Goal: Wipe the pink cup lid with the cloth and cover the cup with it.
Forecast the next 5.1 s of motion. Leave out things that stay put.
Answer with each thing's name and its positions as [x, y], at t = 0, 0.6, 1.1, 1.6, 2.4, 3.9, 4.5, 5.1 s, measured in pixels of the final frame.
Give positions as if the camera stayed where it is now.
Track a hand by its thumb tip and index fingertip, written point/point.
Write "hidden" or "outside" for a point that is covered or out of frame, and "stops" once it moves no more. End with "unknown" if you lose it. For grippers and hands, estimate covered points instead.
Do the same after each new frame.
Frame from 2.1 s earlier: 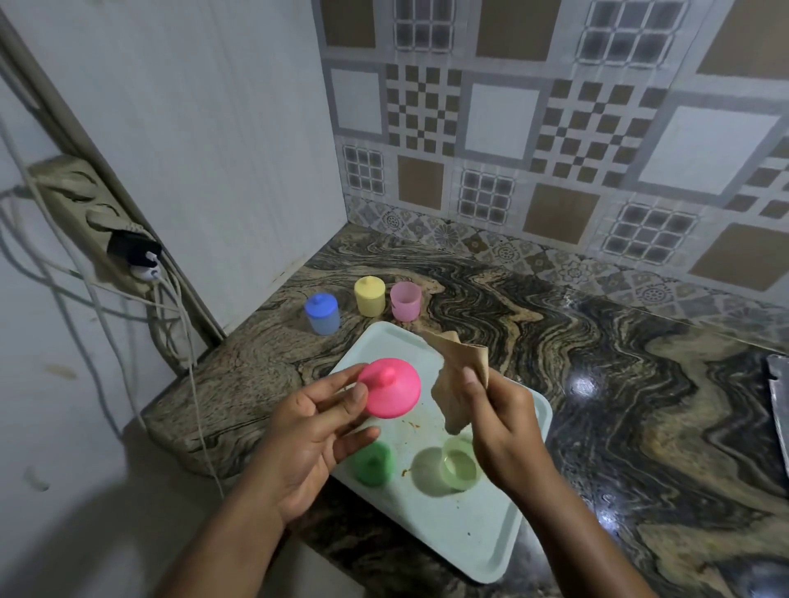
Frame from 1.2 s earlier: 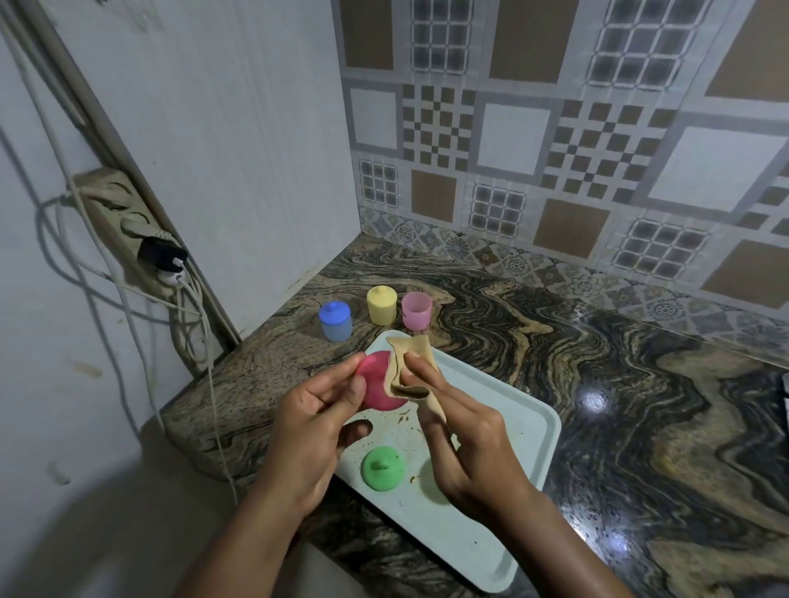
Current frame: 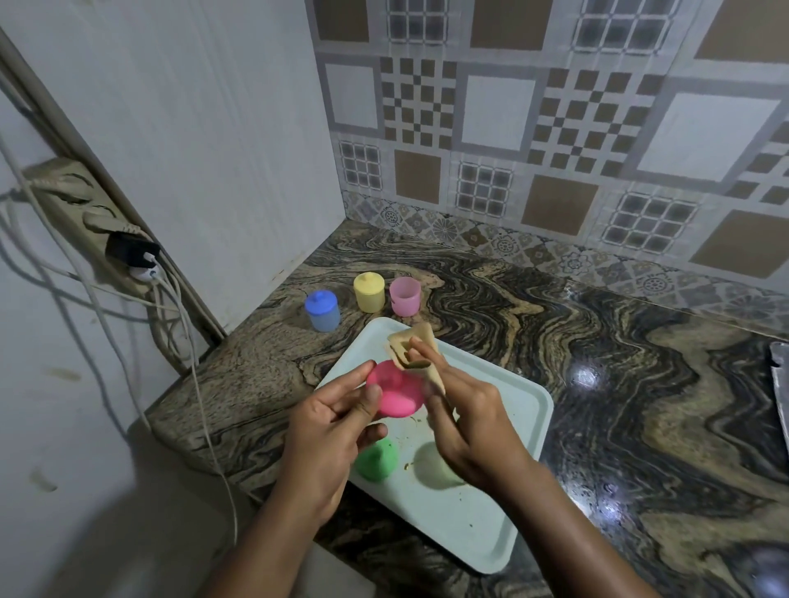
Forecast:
pink cup lid: [394, 388] [377, 366] [384, 378] [378, 358] [378, 364] [379, 360] [386, 363] [397, 383]
tan cloth: [417, 354] [428, 388] [420, 349] [419, 390] [431, 372] [417, 371] [433, 372] [427, 384]
left hand: [379, 392]/[376, 362] [376, 383]/[356, 345] [363, 384]/[366, 353] [372, 374]/[355, 333] [355, 371]/[357, 349] [375, 372]/[363, 335] [371, 375]/[372, 337] [393, 382]/[391, 368]
right hand: [428, 384]/[410, 350] [437, 383]/[422, 411] [422, 368]/[397, 354] [426, 382]/[421, 424] [441, 363]/[426, 394] [429, 388]/[404, 368] [451, 352]/[419, 370] [420, 395]/[408, 414]

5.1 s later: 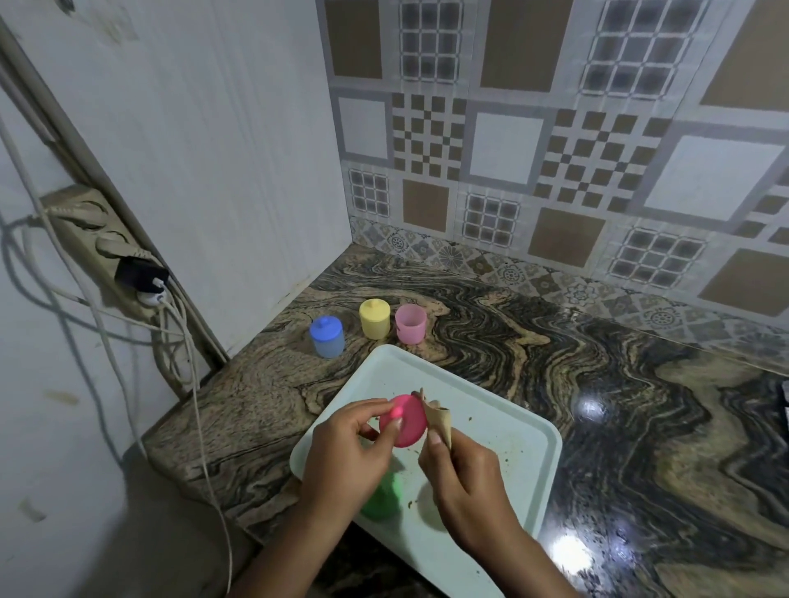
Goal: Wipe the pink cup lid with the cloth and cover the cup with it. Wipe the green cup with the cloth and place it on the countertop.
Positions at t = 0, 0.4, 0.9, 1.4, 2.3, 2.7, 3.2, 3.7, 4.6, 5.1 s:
pink cup lid: [404, 419] [403, 340] [417, 306] [416, 312] [409, 312] stops
tan cloth: [436, 423] [440, 340] [444, 300] [450, 305] [488, 347] [498, 456] [498, 478] [480, 464] [465, 450] [408, 368]
translucent green cup: [461, 501] [461, 501] [461, 501] [461, 501] [461, 501] [468, 488] [464, 448] [437, 429] [379, 377] [394, 387]
left hand: [400, 419]/[399, 404] [401, 339]/[402, 326] [414, 301]/[415, 298] [409, 308]/[413, 300] [455, 367]/[455, 355] [456, 508]/[462, 482] [450, 443]/[456, 427] [448, 479]/[425, 391] [391, 415]/[358, 345] [407, 420]/[379, 350]
right hand: [429, 434]/[416, 454] [430, 357]/[433, 337] [439, 314]/[442, 301] [443, 314]/[450, 300] [485, 355]/[477, 369] [498, 475]/[489, 439] [502, 450]/[504, 493] [492, 414]/[461, 427] [492, 429]/[454, 444] [423, 381]/[404, 365]

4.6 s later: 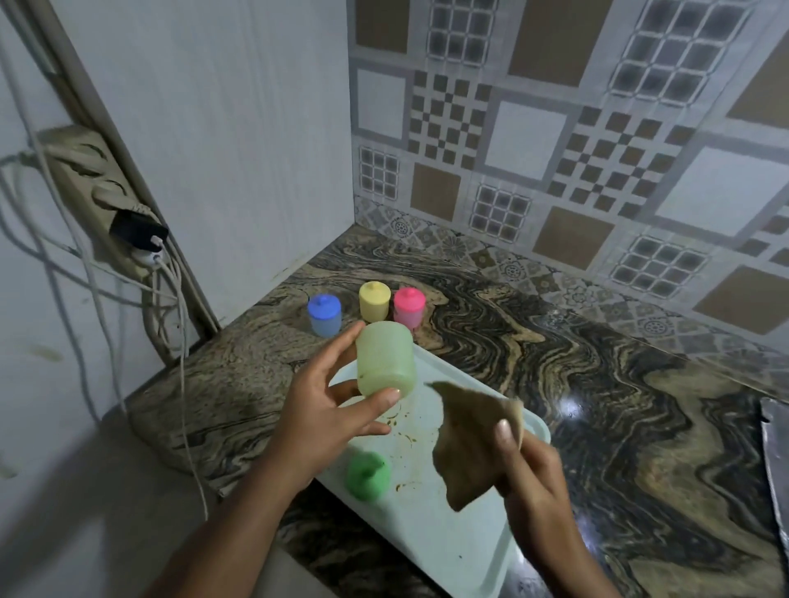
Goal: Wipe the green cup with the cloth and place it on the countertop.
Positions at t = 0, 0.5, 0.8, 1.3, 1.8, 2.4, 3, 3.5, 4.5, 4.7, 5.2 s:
tan cloth: [471, 438] [417, 352] [422, 410] [468, 382] [386, 356] [416, 441] [432, 331] [416, 383] [448, 363] [470, 419] [509, 411]
translucent green cup: [385, 359] [400, 370] [383, 363] [393, 368] [379, 381] [384, 370] [406, 370] [399, 345] [431, 362] [436, 354] [435, 360]
left hand: [395, 398]/[367, 325] [412, 403]/[387, 332] [393, 404]/[371, 335] [399, 414]/[373, 336] [397, 412]/[381, 354] [385, 411]/[371, 345] [406, 411]/[390, 338] [400, 391]/[383, 323] [443, 398]/[414, 333] [435, 400]/[409, 331] [433, 403]/[407, 334]
right hand: [500, 419]/[460, 431] [432, 366]/[412, 349] [445, 420]/[413, 400] [488, 373]/[460, 396] [401, 390]/[385, 348] [438, 457]/[416, 416] [437, 347]/[412, 334] [447, 413]/[421, 394] [473, 399]/[449, 365] [495, 428]/[466, 398] [534, 397]/[493, 411]

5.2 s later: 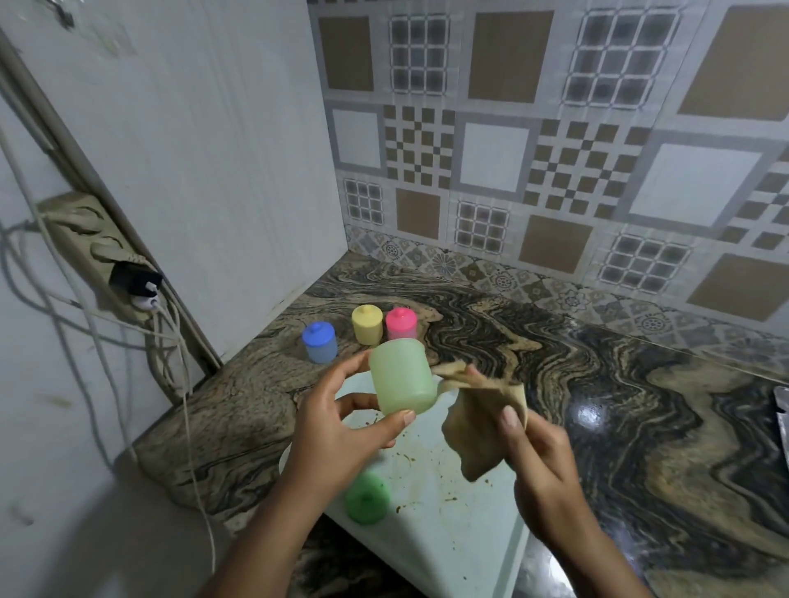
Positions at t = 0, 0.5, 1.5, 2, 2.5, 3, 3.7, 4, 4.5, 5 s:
tan cloth: [481, 419] [420, 372] [414, 364] [431, 442] [463, 369] [392, 380] [472, 377] [401, 353] [412, 400] [485, 388]
translucent green cup: [402, 375] [397, 371] [409, 385] [388, 364] [403, 376] [386, 356] [387, 370] [392, 381] [396, 366] [386, 367]
left hand: [410, 418]/[380, 352] [411, 403]/[385, 340] [426, 415]/[402, 351] [398, 402]/[363, 343] [406, 419]/[376, 347] [400, 405]/[367, 344] [395, 414]/[368, 340] [405, 407]/[389, 338] [406, 412]/[374, 331] [399, 406]/[366, 331]
right hand: [504, 404]/[465, 421] [440, 395]/[417, 359] [430, 376]/[410, 342] [450, 444]/[421, 446] [483, 351]/[456, 382] [417, 414]/[397, 376] [490, 364]/[463, 404] [410, 371]/[404, 319] [443, 432]/[416, 398] [515, 374]/[479, 411]

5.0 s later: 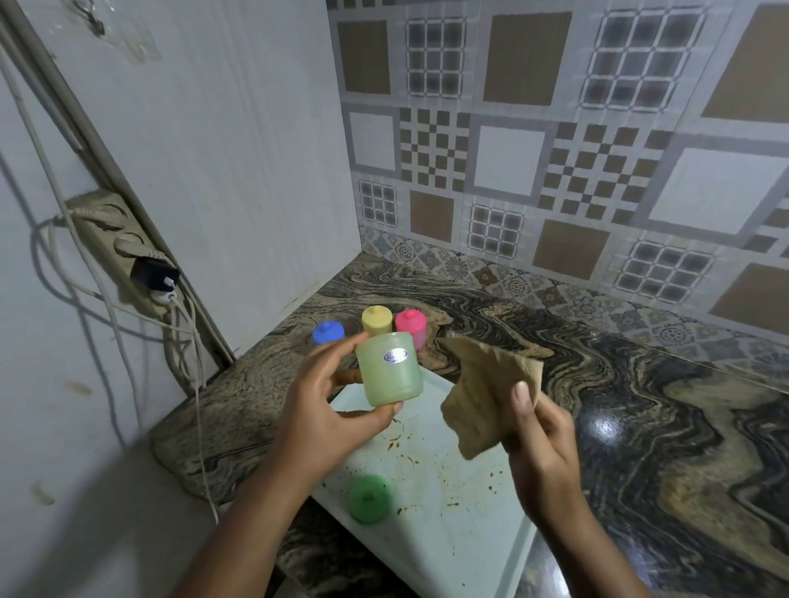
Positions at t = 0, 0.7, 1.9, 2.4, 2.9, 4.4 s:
tan cloth: [486, 392] [394, 368] [405, 363] [446, 446] [459, 340] [416, 361]
translucent green cup: [388, 367] hidden [395, 381] [386, 355] [418, 370] [400, 376]
left hand: [399, 407]/[370, 331] [410, 413]/[379, 345] [408, 410]/[383, 345] [397, 393]/[360, 333] [418, 408]/[396, 336] [416, 403]/[389, 337]
right hand: [517, 379]/[479, 416] [420, 403]/[396, 370] [423, 383]/[408, 341] [466, 440]/[432, 418] [463, 349]/[437, 322] [437, 376]/[417, 339]

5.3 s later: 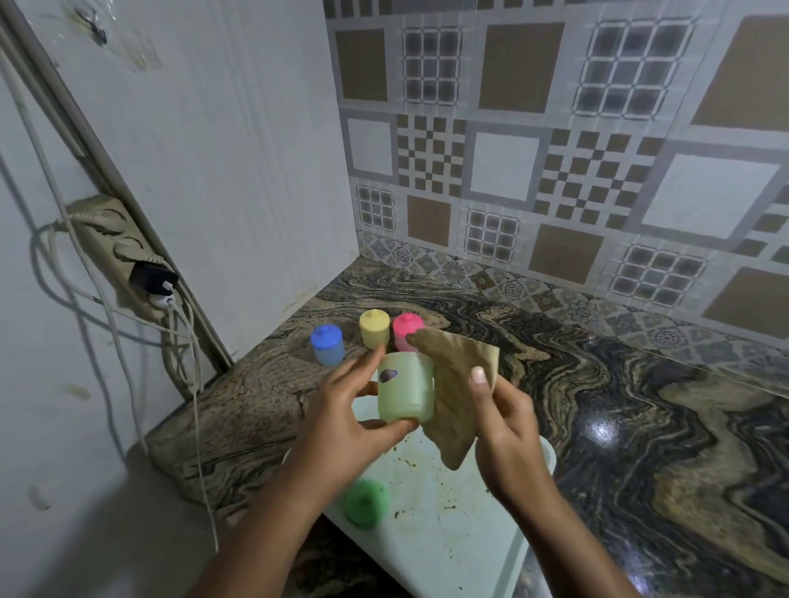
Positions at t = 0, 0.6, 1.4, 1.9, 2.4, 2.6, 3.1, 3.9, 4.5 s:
tan cloth: [457, 388] [411, 368] [402, 344] [467, 334] [450, 342] [461, 359] [472, 379] [494, 330] [501, 326]
translucent green cup: [404, 387] [393, 369] [392, 319] [402, 342] [406, 346] [406, 353] [444, 359] [466, 344] [469, 344]
left hand: [415, 424]/[391, 344] [410, 397]/[384, 328] [405, 363]/[382, 293] [402, 380]/[384, 300] [407, 388]/[384, 310] [411, 396]/[387, 321] [422, 343]/[428, 339] [460, 345]/[464, 345] [469, 338]/[471, 325]
right hand: [477, 365]/[444, 385] [440, 396]/[419, 364] [420, 399]/[415, 348] [472, 357]/[448, 365] [459, 352]/[446, 318] [467, 349]/[441, 362] [483, 356]/[479, 391] [495, 335]/[493, 353] [504, 330]/[495, 339]

